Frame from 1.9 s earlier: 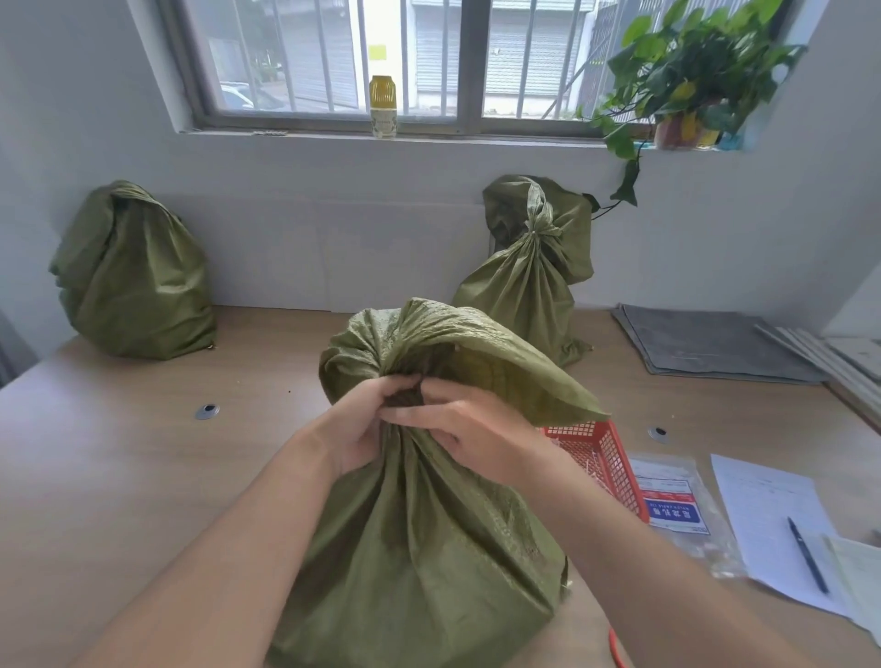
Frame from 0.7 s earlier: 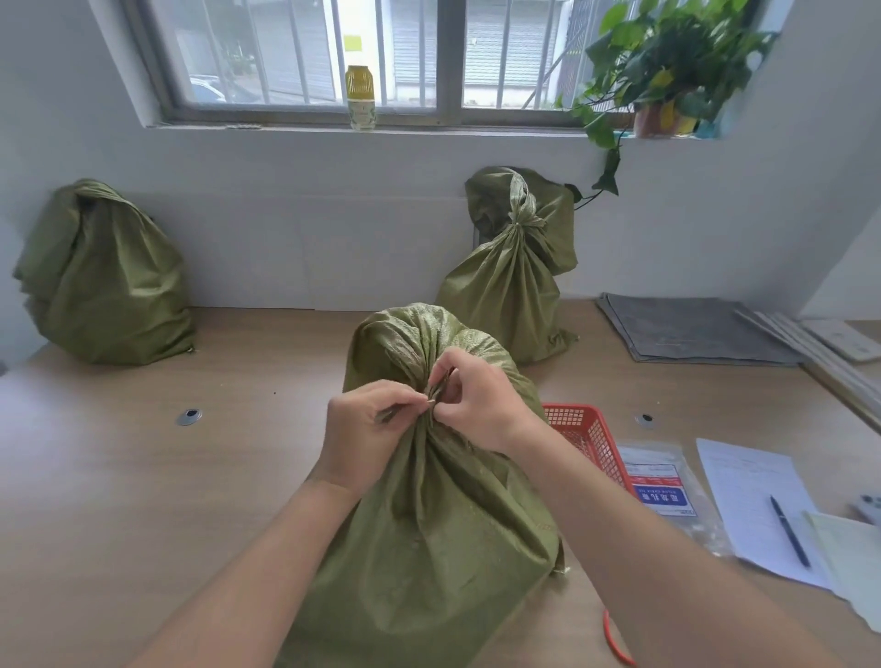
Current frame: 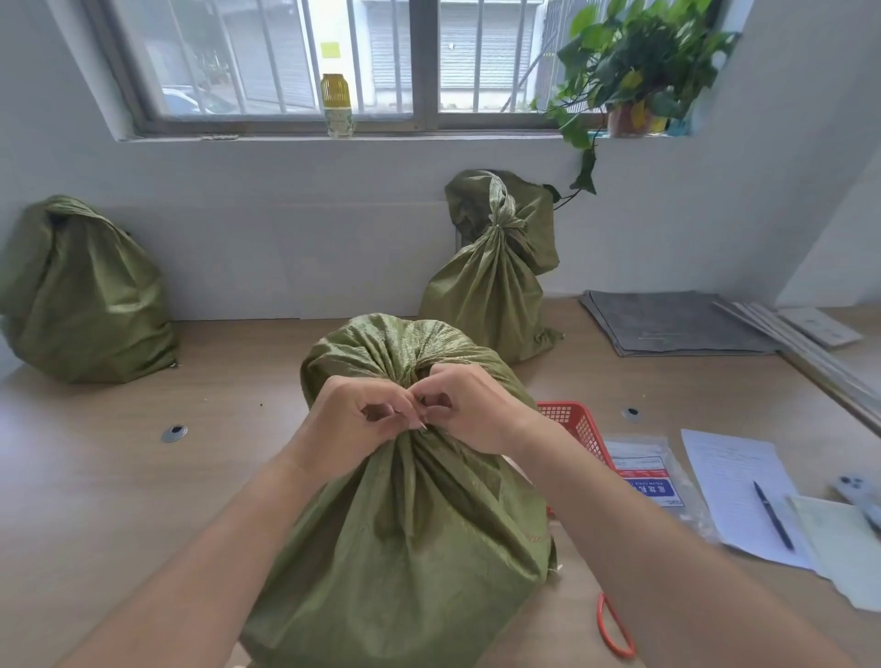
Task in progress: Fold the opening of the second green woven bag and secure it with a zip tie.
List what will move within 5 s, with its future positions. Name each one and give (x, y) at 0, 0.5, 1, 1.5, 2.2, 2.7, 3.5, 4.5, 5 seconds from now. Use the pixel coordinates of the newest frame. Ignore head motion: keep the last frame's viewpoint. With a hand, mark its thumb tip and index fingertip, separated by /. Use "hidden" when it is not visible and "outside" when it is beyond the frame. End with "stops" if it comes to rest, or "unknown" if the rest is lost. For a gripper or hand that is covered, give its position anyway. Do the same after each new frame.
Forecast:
white zip tie: (421, 420) (419, 412) (420, 412) (423, 410) (423, 412) (423, 409) (427, 404) stops
right hand: (421, 412)/(405, 413) (436, 421)/(427, 413) (426, 416)/(428, 411) (438, 418)/(427, 411) (434, 418)/(429, 409) (430, 415)/(426, 408) (430, 408)/(430, 402) (435, 405)/(433, 400) (438, 405)/(434, 399)

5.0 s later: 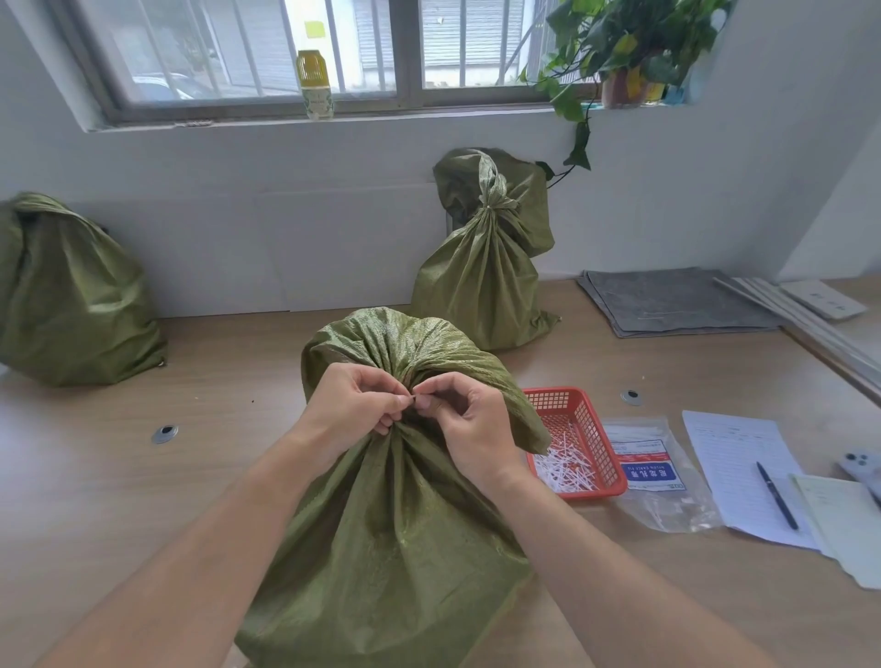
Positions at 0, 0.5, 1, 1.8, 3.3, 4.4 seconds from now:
white zip tie: (413, 399) (413, 398) (409, 394) (395, 400) (400, 399) (405, 395)
left hand: (402, 403)/(405, 405) (405, 405)/(408, 406) (398, 381)/(400, 381) (356, 378)/(351, 389) (398, 401)/(397, 393) (396, 401)/(402, 391)
right hand: (424, 402)/(418, 396) (425, 403)/(416, 396) (431, 398)/(430, 395) (432, 383)/(437, 384) (406, 399)/(407, 392) (424, 398)/(410, 389)

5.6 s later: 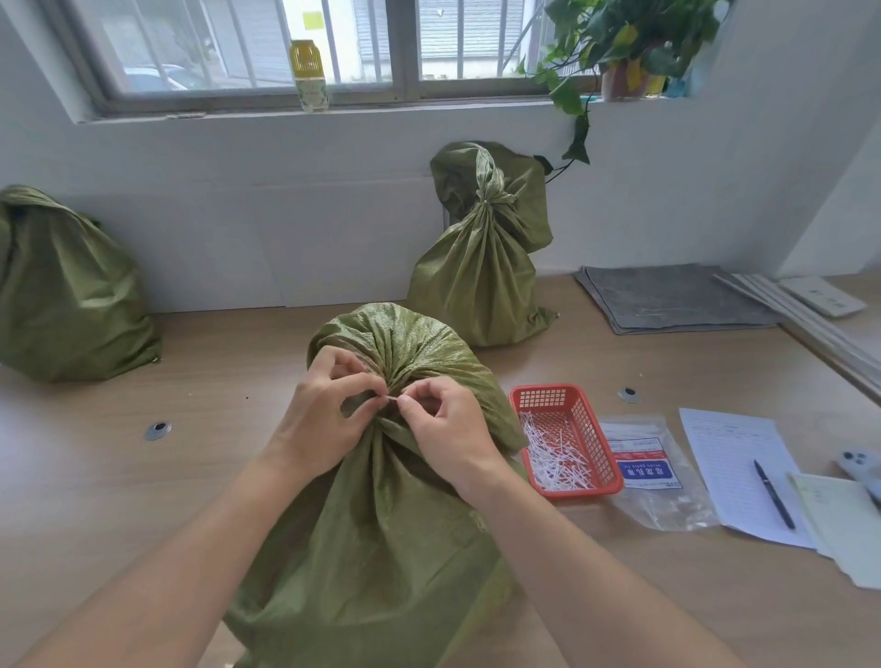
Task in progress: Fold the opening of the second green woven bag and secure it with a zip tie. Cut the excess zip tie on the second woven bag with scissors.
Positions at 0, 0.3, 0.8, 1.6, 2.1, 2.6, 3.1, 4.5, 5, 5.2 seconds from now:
white zip tie: (392, 398) (383, 403) (381, 411) (370, 429) (382, 432) (373, 407) (372, 387) stops
left hand: (382, 404)/(384, 392) (382, 407)/(386, 398) (382, 419)/(371, 421) (374, 439)/(372, 434) (377, 444)/(376, 441) (380, 439)/(372, 403) (359, 408)/(358, 397) (602, 539)/(619, 541) (596, 558)/(600, 556) (588, 557)/(595, 556)
right hand: (401, 397)/(400, 402) (389, 400)/(404, 426) (389, 419)/(409, 442) (363, 429)/(396, 460) (383, 437)/(402, 458) (427, 409)/(432, 441) (424, 404)/(438, 383) (640, 570)/(641, 541) (619, 604)/(616, 602) (615, 607)/(620, 602)

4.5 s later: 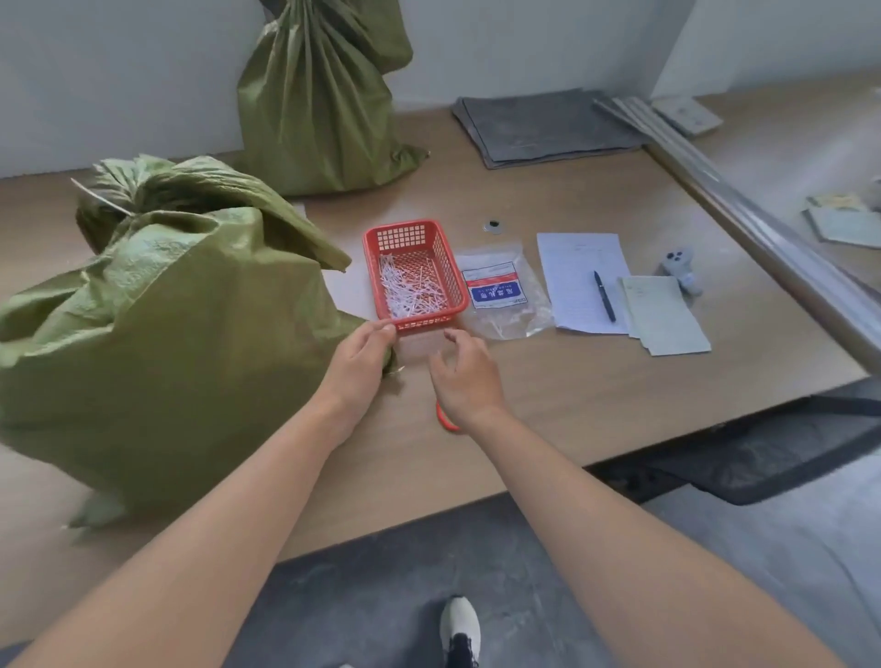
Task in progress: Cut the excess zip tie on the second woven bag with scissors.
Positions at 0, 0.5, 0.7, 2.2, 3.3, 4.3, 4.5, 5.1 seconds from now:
red-handled scissors: (446, 413) (452, 384) (451, 386) (370, 155) (62, 80) (127, 168) (127, 163) (105, 160)
white zip tie: (110, 201) (110, 201) (110, 201) (110, 201) (100, 204) (108, 189) (107, 187) (94, 186)
left hand: (388, 329)/(406, 329) (420, 363)/(426, 361) (417, 365)/(425, 363) (266, 99)/(295, 109) (42, 183)/(29, 148) (48, 149)/(47, 144) (51, 151)/(49, 143) (43, 151)/(41, 143)
right hand: (436, 355)/(446, 334) (452, 400)/(452, 400) (453, 405)/(459, 401) (355, 155)/(364, 184) (89, 93)/(135, 122) (163, 193)/(174, 180) (162, 189)/(173, 176) (145, 179)/(147, 168)

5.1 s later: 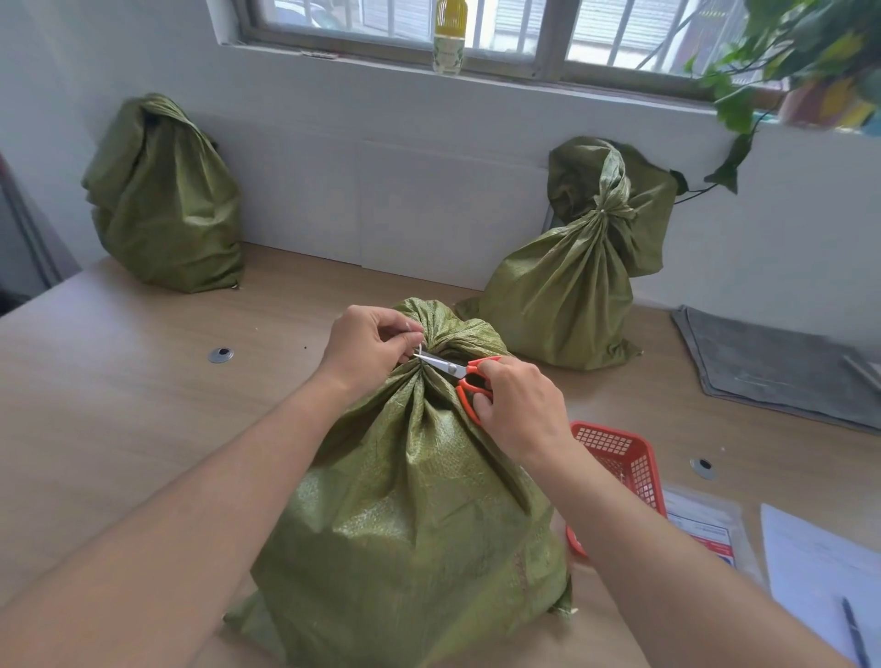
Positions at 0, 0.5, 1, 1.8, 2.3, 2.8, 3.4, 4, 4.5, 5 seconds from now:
red-handled scissors: (467, 375) (471, 383) (481, 400) (658, 473) (763, 546) (739, 604) outside outside outside outside
white zip tie: (418, 354) (423, 362) (428, 363) (434, 369) stops
white zip tie offcut: hidden hidden hidden (591, 425) (665, 507) hidden hidden hidden hidden hidden
left hand: (416, 340)/(419, 334) (423, 349)/(426, 343) (420, 357)/(423, 355) (572, 408)/(584, 419) (647, 501)/(653, 506) (652, 511)/(631, 503) (639, 560)/(630, 557) (649, 587)/(629, 588) (693, 527)/(667, 540) (655, 440)/(608, 431)
right hand: (475, 384)/(476, 370) (477, 388)/(480, 382) (491, 407)/(499, 418) (635, 454)/(624, 472) (727, 545)/(726, 542) (710, 612)/(718, 608) outside (680, 661)/(675, 660) (764, 588)/(712, 594) (798, 497)/(704, 489)

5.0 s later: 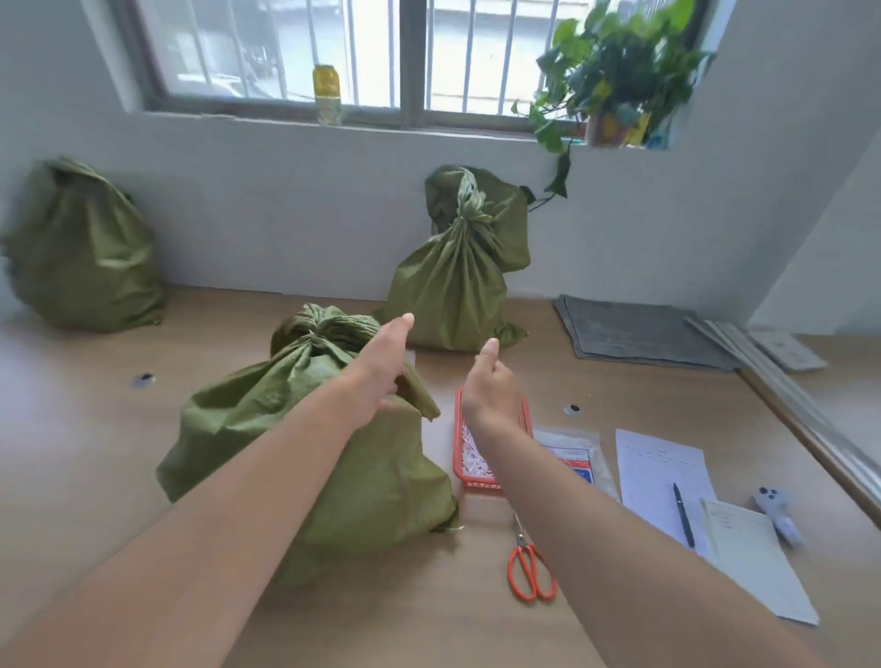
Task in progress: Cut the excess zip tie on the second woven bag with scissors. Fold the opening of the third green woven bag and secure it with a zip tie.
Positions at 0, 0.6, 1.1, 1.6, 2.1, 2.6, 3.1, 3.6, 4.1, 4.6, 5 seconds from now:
green woven bag: (324, 448) (324, 448) (316, 449) (319, 445) (290, 363) (295, 255) (316, 254) stops
white zip tie: (312, 335) (312, 335) (306, 331) (311, 344) (289, 264) (287, 174) hidden hidden hidden hidden hidden
left hand: (410, 316)/(404, 330) (221, 282)/(239, 300) (249, 277)/(266, 304) (279, 293)/(295, 346) (243, 213)/(266, 260) (256, 145)/(279, 172) (284, 195)/(300, 209) (252, 163)/(269, 175) (166, 140)/(190, 157) outside outside
right hand: (501, 339)/(473, 361) (325, 280)/(313, 313) (330, 283)/(316, 315) (314, 301)/(321, 327) (293, 223)/(291, 247) (278, 144)/(270, 158) (310, 189)/(308, 194) (296, 164)/(288, 178) (237, 150)/(226, 163) (49, 143)/(41, 157) outside

